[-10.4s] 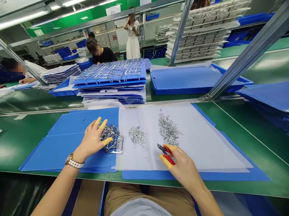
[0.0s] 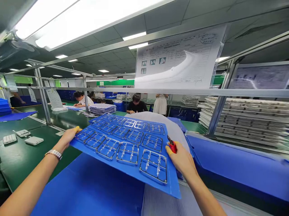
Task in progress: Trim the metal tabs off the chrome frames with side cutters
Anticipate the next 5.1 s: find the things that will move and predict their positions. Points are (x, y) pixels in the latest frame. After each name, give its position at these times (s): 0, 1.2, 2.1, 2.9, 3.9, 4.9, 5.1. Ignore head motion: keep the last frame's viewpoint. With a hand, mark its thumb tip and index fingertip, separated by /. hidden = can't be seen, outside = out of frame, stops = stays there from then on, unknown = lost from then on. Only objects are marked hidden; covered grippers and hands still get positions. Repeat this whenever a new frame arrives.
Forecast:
red-handled side cutters: (172, 145) (149, 213) outside outside outside outside outside
blue tray sheet of chrome frames: (126, 146) (99, 199) (109, 196) stops
chrome frame with tabs: (154, 166) outside outside outside outside outside outside
chrome frame with tabs: (152, 143) (129, 203) (134, 204) stops
left hand: (82, 124)/(83, 130) (54, 182)/(52, 179) outside/(137, 202) outside (155, 204)/(167, 202) (168, 211)/outside (169, 213)/outside
right hand: (168, 145)/(169, 144) (150, 215)/(152, 210) outside outside outside outside outside

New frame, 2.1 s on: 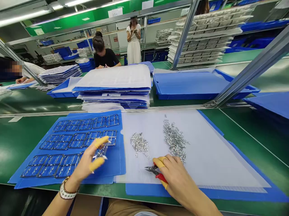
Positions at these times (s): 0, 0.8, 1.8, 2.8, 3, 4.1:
red-handled side cutters: (157, 172) (150, 173) (163, 147) (149, 137) (153, 138) (139, 143)
chrome frame with tabs: (101, 151) (129, 159) (130, 142) (140, 148) (148, 138) (133, 140)
left hand: (102, 153)/(107, 136) (121, 149)/(128, 142) (120, 131)/(131, 125) (132, 130)/(147, 131) (131, 131)/(146, 129) (128, 129)/(137, 127)
right hand: (162, 171)/(152, 161) (157, 175)/(148, 166) (162, 149)/(159, 137) (149, 138)/(146, 135) (151, 140)/(148, 137) (141, 143)/(140, 136)

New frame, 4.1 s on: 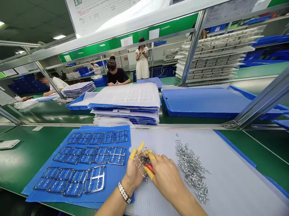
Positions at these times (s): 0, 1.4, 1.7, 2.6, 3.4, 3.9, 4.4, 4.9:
red-handled side cutters: (149, 166) (154, 163) (154, 163) (156, 169) (150, 174) (149, 174) (164, 163) (147, 183)
chrome frame with tabs: (142, 161) (144, 164) (144, 164) (143, 163) (141, 160) (142, 160) (149, 155) (144, 164)
left hand: (136, 148)/(146, 146) (138, 149)/(150, 149) (138, 150)/(150, 148) (135, 149)/(147, 149) (132, 148)/(145, 146) (131, 148)/(143, 146) (146, 161)/(139, 144) (135, 147)/(146, 144)
right hand: (150, 165)/(149, 157) (156, 163)/(157, 159) (155, 163)/(156, 159) (158, 169)/(159, 166) (152, 174)/(152, 169) (156, 176)/(154, 172) (157, 160)/(155, 156) (149, 182)/(143, 168)

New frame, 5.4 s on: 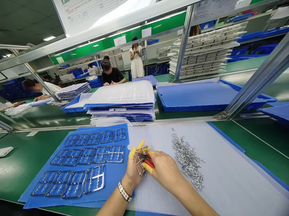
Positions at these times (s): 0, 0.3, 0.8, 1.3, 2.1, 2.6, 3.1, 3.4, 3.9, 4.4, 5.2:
red-handled side cutters: (148, 161) (148, 161) (150, 162) (154, 157) (154, 157) (154, 159) (154, 163) (152, 162) (149, 169) (148, 170) (174, 171)
chrome frame with tabs: (142, 161) (142, 161) (144, 161) (146, 161) (145, 161) (144, 160) (144, 158) (143, 158) (140, 157) (142, 158) (128, 164)
left hand: (136, 147)/(143, 141) (136, 147)/(144, 142) (137, 147)/(146, 143) (137, 148)/(148, 146) (136, 148)/(148, 146) (136, 147)/(147, 146) (132, 147)/(143, 143) (132, 148)/(142, 144) (130, 147)/(140, 143) (131, 148)/(140, 143) (138, 170)/(140, 151)
right hand: (147, 162)/(150, 160) (147, 163)/(149, 159) (151, 163)/(153, 160) (153, 159)/(156, 156) (154, 159)/(157, 156) (157, 158)/(158, 156) (155, 163)/(157, 162) (156, 163)/(156, 161) (151, 170)/(152, 167) (151, 169)/(152, 168) (171, 172)/(169, 157)

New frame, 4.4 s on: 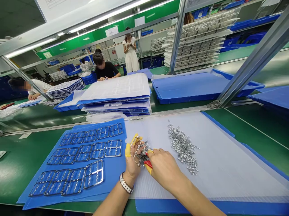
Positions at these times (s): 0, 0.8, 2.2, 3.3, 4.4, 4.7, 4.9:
red-handled side cutters: (147, 161) (171, 160) (159, 159) (147, 156) (152, 149) (158, 153) (158, 152)
chrome frame with tabs: (139, 151) (125, 158) (123, 173) stops
chrome frame with tabs: (113, 148) (113, 148) (131, 140) (142, 147) (145, 150) stops
left hand: (129, 142)/(137, 136) (137, 163)/(137, 144) (121, 131)/(132, 125) (137, 136)/(147, 135) (141, 139)/(150, 137) (138, 137)/(150, 137) (139, 137)/(150, 137)
right hand: (149, 160)/(150, 159) (168, 161)/(166, 148) (157, 159)/(153, 146) (151, 153)/(148, 148) (158, 147)/(154, 143) (162, 150)/(160, 145) (161, 149)/(158, 145)

